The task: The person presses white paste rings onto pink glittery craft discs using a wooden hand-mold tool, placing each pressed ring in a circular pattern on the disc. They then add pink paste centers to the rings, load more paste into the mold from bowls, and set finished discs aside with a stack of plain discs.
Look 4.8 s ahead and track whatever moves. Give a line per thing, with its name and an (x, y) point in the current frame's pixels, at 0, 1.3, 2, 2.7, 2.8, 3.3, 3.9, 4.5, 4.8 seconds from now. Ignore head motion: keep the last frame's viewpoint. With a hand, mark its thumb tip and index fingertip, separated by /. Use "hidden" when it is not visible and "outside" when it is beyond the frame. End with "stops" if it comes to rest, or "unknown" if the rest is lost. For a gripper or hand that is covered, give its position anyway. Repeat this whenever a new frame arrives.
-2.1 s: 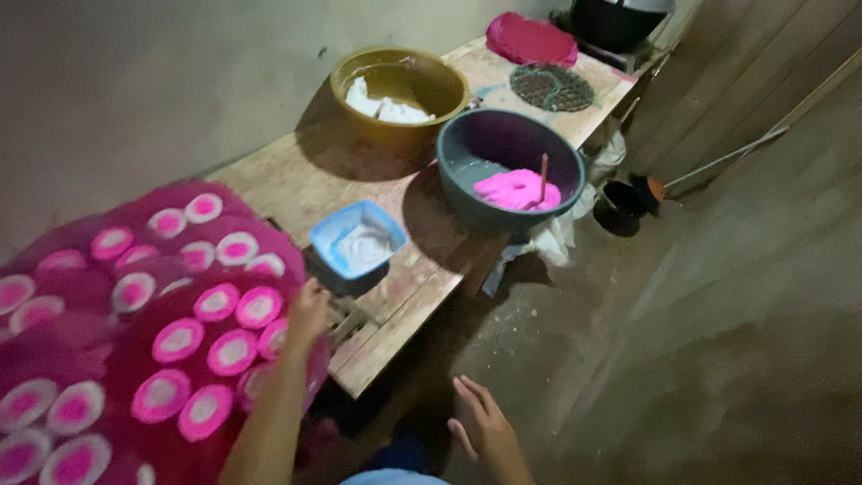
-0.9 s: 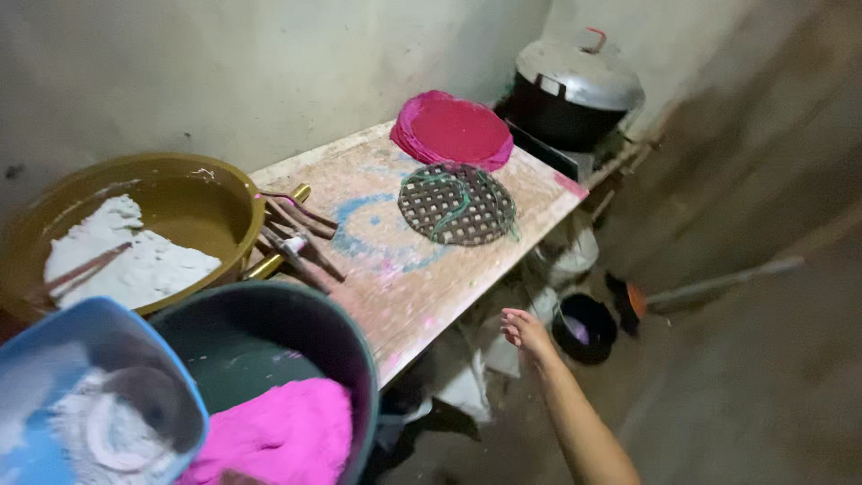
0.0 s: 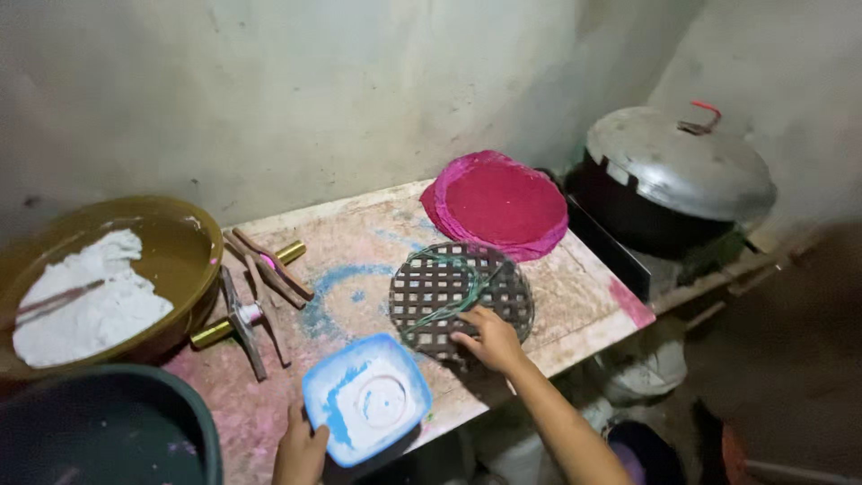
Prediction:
blue square plastic container: (366, 399) (389, 308) (404, 304) (404, 304) hidden hidden hidden hidden hidden
round woven bamboo tray: (461, 299) (552, 300) (554, 269) (431, 305) (417, 307) (401, 297) stops
white plastic ring: (381, 400) (399, 315) (412, 308) (339, 293) (365, 299) (372, 312) (374, 307) (336, 297) (368, 313)
dark pink glittery mesh disc: (504, 202) (504, 202) (504, 202) (504, 202) (504, 202) (507, 186) (497, 186) (395, 278) (396, 280)
left hand: (322, 424)/(304, 400) (364, 335)/(334, 312) (403, 326)/(403, 324) (347, 323)/(345, 315) (368, 329)/(369, 325) (379, 346)/(377, 339) (386, 342)/(382, 337) (348, 337)/(346, 331) (377, 350)/(376, 344)
right hand: (463, 332)/(468, 319) (644, 293)/(648, 289) (654, 315)/(657, 303) (530, 315)/(534, 303) (506, 314)/(509, 302) (493, 242)/(497, 229) (509, 184)/(513, 187) (424, 343)/(414, 334) (437, 361)/(435, 353)

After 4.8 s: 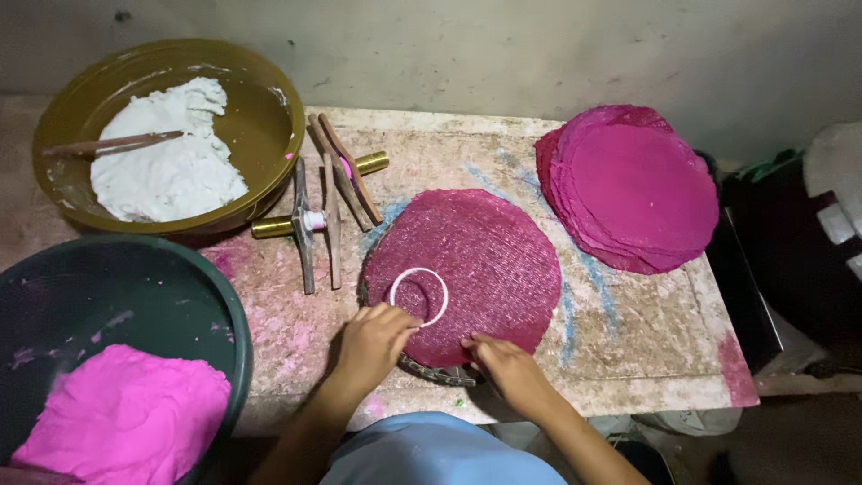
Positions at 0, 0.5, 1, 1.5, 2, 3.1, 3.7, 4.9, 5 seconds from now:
white plastic ring: (419, 296) (422, 310) (413, 246) stops
wooden hand press with brass barrel for white paste: (310, 222) (310, 222) (317, 213) (414, 249) (458, 312) (426, 274) (452, 261) (411, 433) (371, 441)
left hand: (415, 331)/(416, 324) (402, 327)/(402, 310) (326, 324)/(313, 299) (421, 270)/(415, 237) (341, 253)/(380, 247) (330, 226)/(352, 236) (358, 221)/(389, 218) (416, 447)/(446, 408) (381, 465)/(405, 424)
right hand: (475, 364)/(476, 353) (386, 266)/(384, 254) (330, 221)/(333, 218) (484, 306)/(449, 286) (521, 298)/(517, 348) (468, 276)/(493, 308) (502, 259)/(522, 281) (484, 364)/(490, 346) (478, 428)/(459, 352)

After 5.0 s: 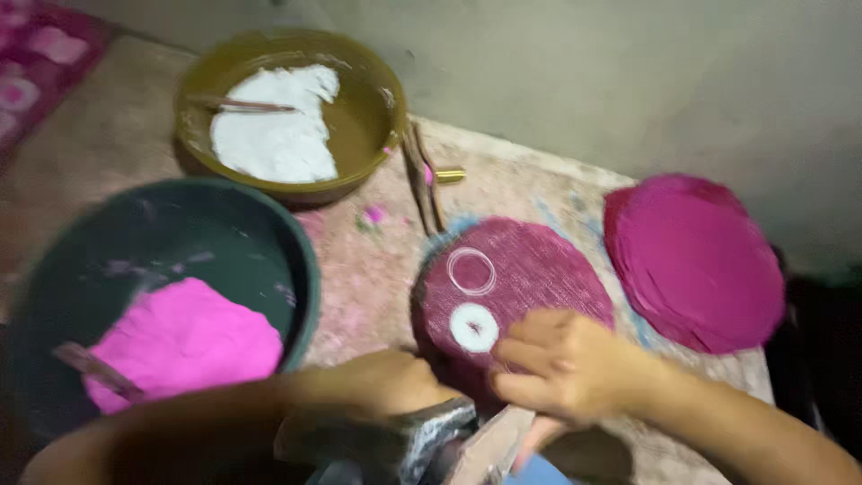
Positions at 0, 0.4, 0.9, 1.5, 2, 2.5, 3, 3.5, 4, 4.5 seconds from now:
wooden hand press with brass barrel for white paste: (451, 438) (244, 327) (185, 204) (111, 188) (167, 169) (257, 112) (265, 115) (283, 135) (336, 194) (359, 182)
olive plastic basin of white paste: (291, 113) (291, 113) (291, 113) (331, 121) (367, 162) (356, 156) stops
thin wooden spatula: (242, 105) (242, 105) (242, 105) (242, 105) (242, 105) (349, 173) (313, 199) (367, 155) (346, 187) (382, 156)
left hand: (421, 468)/(447, 436) (126, 378)/(198, 343) (208, 244)/(224, 245) (149, 225)/(156, 212) (200, 200)/(203, 195) (277, 131)/(280, 131) (276, 135)/(274, 134) (292, 142)/(280, 95) (340, 212)/(350, 184) (357, 196)/(367, 185)
right hand: (525, 459)/(519, 381) (413, 375)/(446, 356) (248, 131)/(250, 71) (280, 196)/(281, 190) (452, 225)/(443, 225) (395, 205)/(388, 190) (331, 230)/(325, 220) (413, 187)/(390, 185) (383, 192)/(361, 175) (423, 167)/(400, 153)

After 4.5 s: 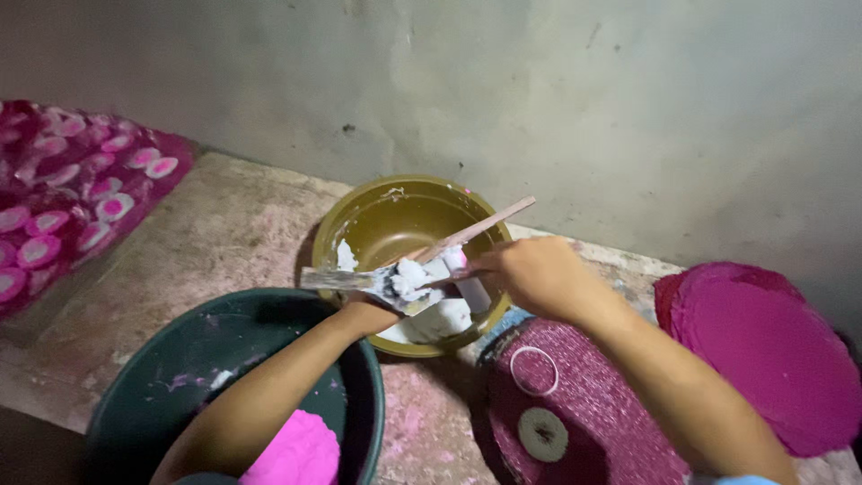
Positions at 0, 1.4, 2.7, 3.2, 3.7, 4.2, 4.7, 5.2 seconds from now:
white plastic ring: (535, 370) (535, 370) (535, 370) (535, 370) (535, 370) (535, 370) (535, 370) (560, 447)
dark pink glittery mesh disc: (586, 411) (586, 411) (586, 411) (586, 411) (586, 411) (577, 423) (593, 435) (605, 437)
wooden hand press with brass barrel for white paste: (411, 280) (368, 260) (493, 357) outside (657, 460) outside outside outside
thin wooden spatula: (455, 278) (385, 247) (423, 323) stops
left hand: (409, 294)/(417, 281) (377, 266)/(360, 232) (483, 392)/(490, 368) outside (604, 461)/(617, 422) (489, 430)/(478, 393) (528, 468)/(522, 391) (573, 470)/(550, 386)
right hand: (489, 283)/(465, 269) (447, 288)/(419, 248) (597, 323)/(582, 249) outside outside outside outside outside

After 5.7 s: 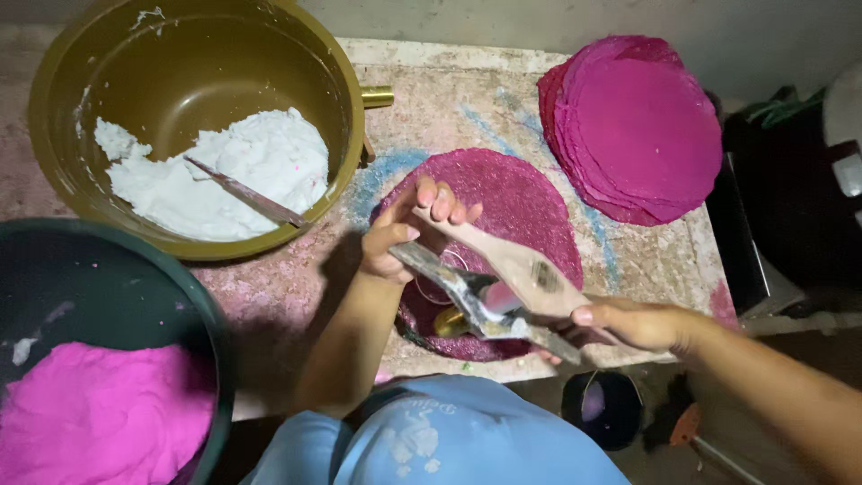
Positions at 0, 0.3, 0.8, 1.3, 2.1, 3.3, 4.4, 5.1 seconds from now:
white plastic ring: (439, 278) (439, 278) (439, 278) (439, 278) (436, 280) (439, 280) (449, 266) (432, 214)
wooden hand press with brass barrel for white paste: (498, 294) (485, 262) (466, 260) (446, 249) (488, 249) (584, 270) (576, 258) (580, 258)
left hand: (409, 232)/(422, 205) (387, 200)/(399, 185) (374, 193)/(385, 197) (356, 168)/(370, 178) (426, 230)/(447, 238) (443, 263)/(443, 263) (431, 300)/(424, 229) (413, 211)/(407, 210)
right hand: (575, 313)/(532, 325) (539, 275)/(531, 307) (508, 283)/(526, 328) (480, 274)/(484, 289) (530, 280)/(524, 298) (620, 329)/(563, 299) (610, 315)/(553, 290) (612, 316)/(555, 290)

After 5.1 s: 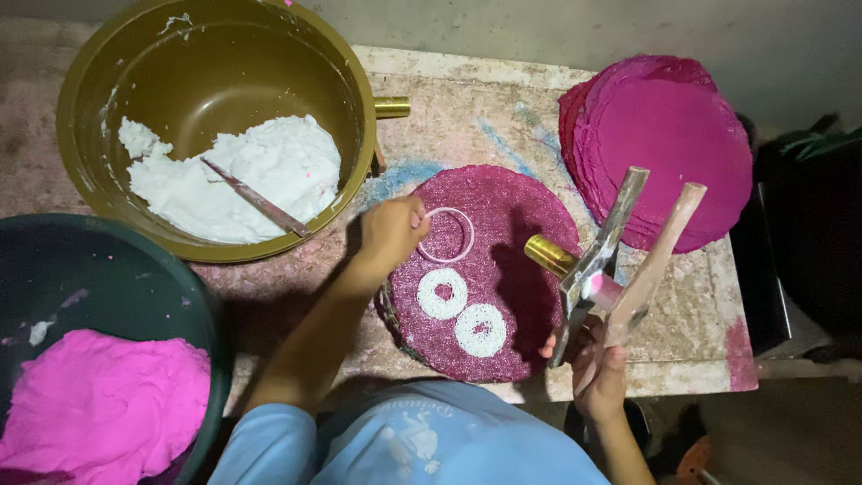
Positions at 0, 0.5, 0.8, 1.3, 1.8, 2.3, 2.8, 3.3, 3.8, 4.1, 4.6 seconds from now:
round woven bamboo tray: (393, 330) (421, 346) (421, 360) (428, 357) (428, 357) (428, 357) (428, 357) (428, 357) (439, 361) (506, 389) hidden
white plastic ring: (444, 234) (435, 283) (435, 283) (435, 283) (435, 283) (435, 283) (435, 283) (440, 240) (432, 268) stops
dark pink glittery mesh disc: (485, 272) (483, 275) (486, 278) (483, 278) (483, 278) (483, 278) (483, 278) (483, 278) (485, 274) (489, 290) (462, 303)
wooden hand press with brass barrel for white paste: (597, 287) (578, 276) (522, 273) (465, 260) (473, 257) (453, 267) (516, 222) (583, 241) (585, 247) (528, 239) (414, 453)
left hand: (429, 222)/(423, 221) (394, 276)/(387, 250) (413, 273)/(384, 223) (350, 182)/(381, 200) (385, 188)/(400, 204) (359, 194)/(378, 214) (454, 269)/(441, 223) (451, 273)/(437, 196) (403, 252)/(384, 213) (413, 304)/(383, 254) (395, 426)/(419, 372)
right hand: (625, 352)/(568, 316) (609, 339)/(559, 307) (569, 319)/(522, 337) (499, 275)/(512, 312) (498, 278)/(519, 282) (478, 285)/(505, 311) (553, 257)/(542, 272) (627, 284)/(569, 277) (626, 296)/(571, 288) (544, 298)/(535, 293) (462, 412)/(469, 375)

